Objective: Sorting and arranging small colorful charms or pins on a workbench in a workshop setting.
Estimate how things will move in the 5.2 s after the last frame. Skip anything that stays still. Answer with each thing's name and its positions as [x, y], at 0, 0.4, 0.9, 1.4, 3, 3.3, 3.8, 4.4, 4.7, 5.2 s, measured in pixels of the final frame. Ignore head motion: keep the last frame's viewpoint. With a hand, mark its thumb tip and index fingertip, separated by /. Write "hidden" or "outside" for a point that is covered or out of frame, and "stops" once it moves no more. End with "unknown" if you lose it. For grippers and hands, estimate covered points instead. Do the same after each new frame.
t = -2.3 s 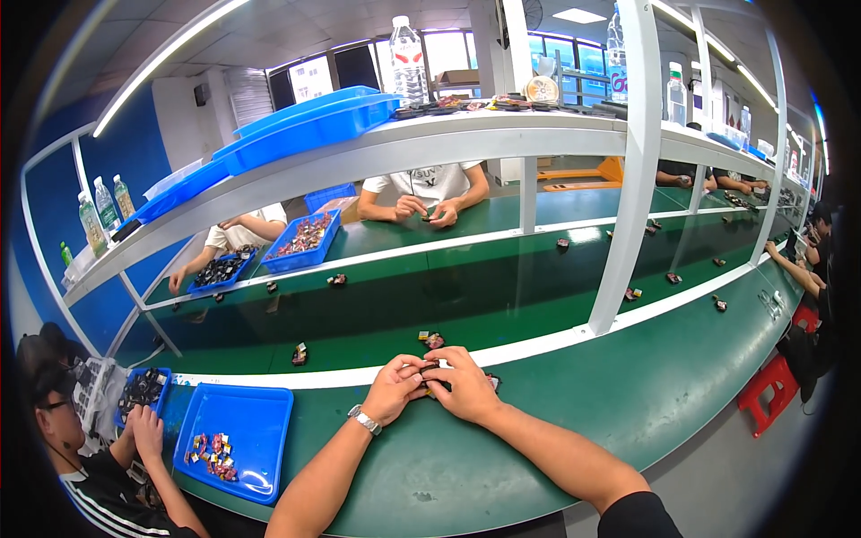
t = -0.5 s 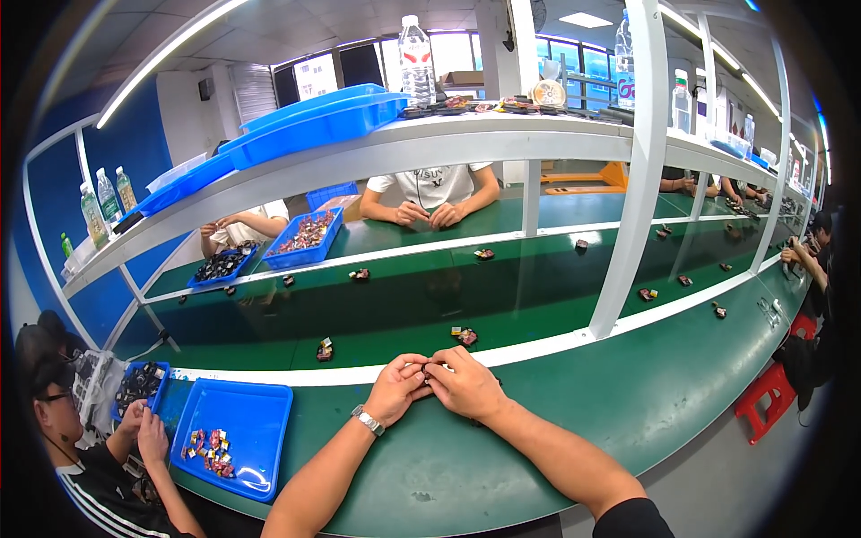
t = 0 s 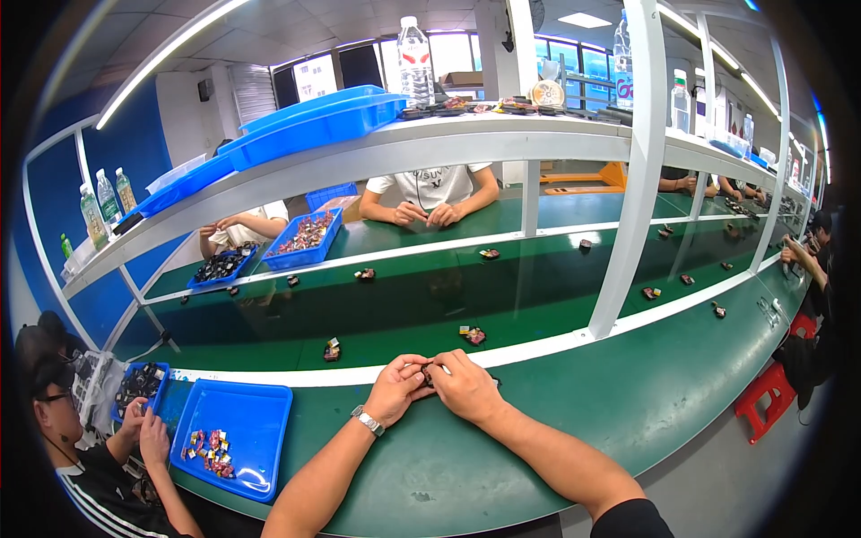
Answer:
small black module with red circuit board and yellow battery: [428, 374] [429, 372] [433, 369] [446, 363] [546, 306] stops
small black module with red circuit board and yellow battery: [474, 336] [474, 336] [474, 336] [474, 336] [523, 323] [414, 392] [415, 380] [423, 384] [427, 384] [430, 381]
right hand: [439, 382]/[434, 371] [437, 378]/[433, 371] [436, 378]/[431, 371] [426, 384]/[428, 369] [518, 334]/[532, 310] [449, 397]/[443, 347] [449, 391]/[439, 376] [449, 388]/[447, 383] [449, 391]/[447, 386] [443, 387]/[439, 381]

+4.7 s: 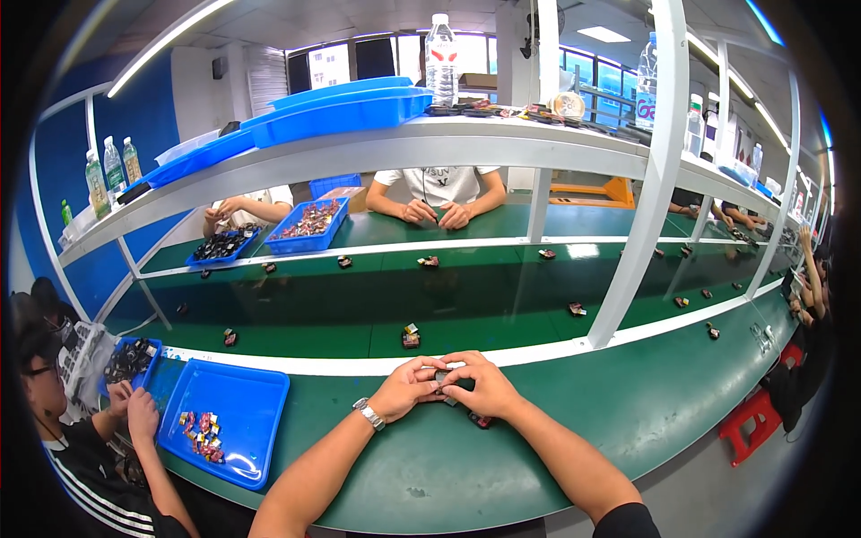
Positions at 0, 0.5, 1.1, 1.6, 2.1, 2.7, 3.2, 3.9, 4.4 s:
right hand: [448, 389]/[447, 384] [443, 385]/[440, 378] [438, 385]/[434, 376] [440, 383]/[434, 374] [443, 382]/[443, 372] [442, 377]/[443, 371] [441, 377]/[443, 369] [446, 375]/[446, 363] [440, 378]/[441, 370]

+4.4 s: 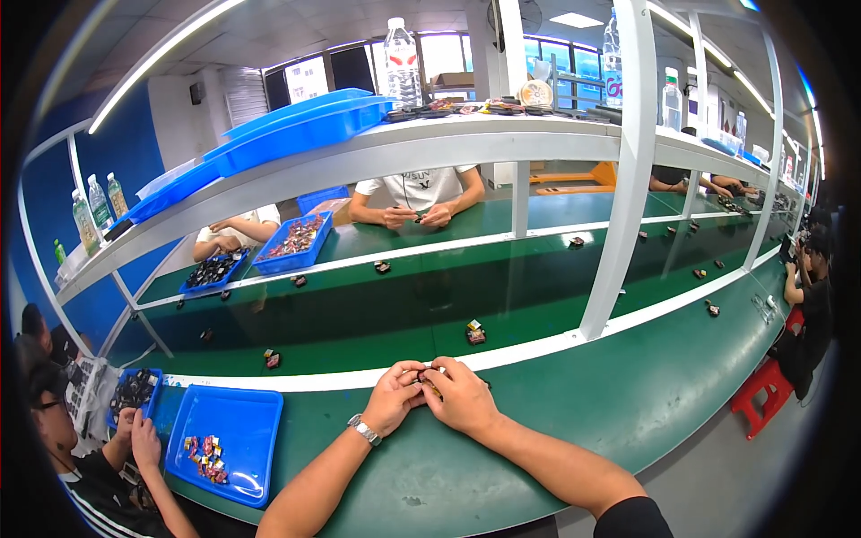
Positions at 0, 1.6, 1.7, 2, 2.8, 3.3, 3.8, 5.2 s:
small black module with red circuit board and yellow battery: [424, 374] [424, 376] [424, 376] [425, 374] [419, 374] [419, 372] [420, 367] [486, 330]
small black module with red circuit board and yellow battery: [475, 334] [475, 334] [475, 334] [475, 334] [475, 334] [475, 334] [475, 334] [423, 394]
right hand: [429, 384]/[429, 376] [431, 384]/[433, 377] [431, 384]/[433, 377] [429, 386]/[432, 378] [426, 393]/[425, 379] [429, 387]/[428, 371] [432, 383]/[429, 365] [438, 404]/[427, 364]

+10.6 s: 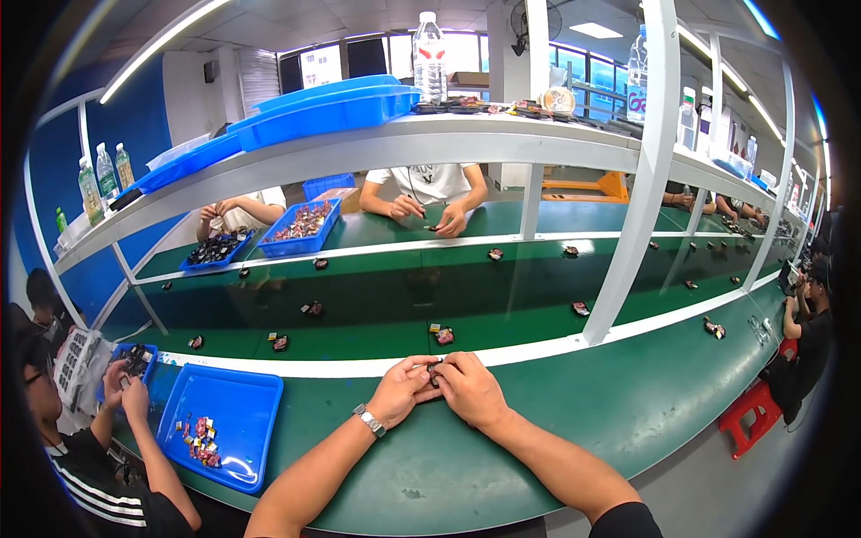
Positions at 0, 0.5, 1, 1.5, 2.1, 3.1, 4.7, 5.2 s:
small black module with red circuit board and yellow battery: [435, 373] [437, 373] [437, 372] [440, 368] [530, 318] [564, 316] stops
small black module with red circuit board and yellow battery: [443, 335] [443, 335] [443, 335] [443, 335] [443, 335] [480, 358] [366, 390] [375, 377]
left hand: [430, 373]/[436, 361] [431, 373]/[437, 363] [429, 374]/[434, 363] [424, 372]/[428, 359] [425, 368]/[430, 354] [409, 355]/[425, 358] [416, 388]/[422, 375] [411, 397]/[419, 378]
right hand: [442, 379]/[441, 371] [441, 376]/[440, 368] [440, 379]/[437, 373] [435, 387]/[436, 366] [522, 320]/[536, 305] [450, 366]/[454, 335] [429, 398]/[424, 389] [423, 396]/[422, 392]

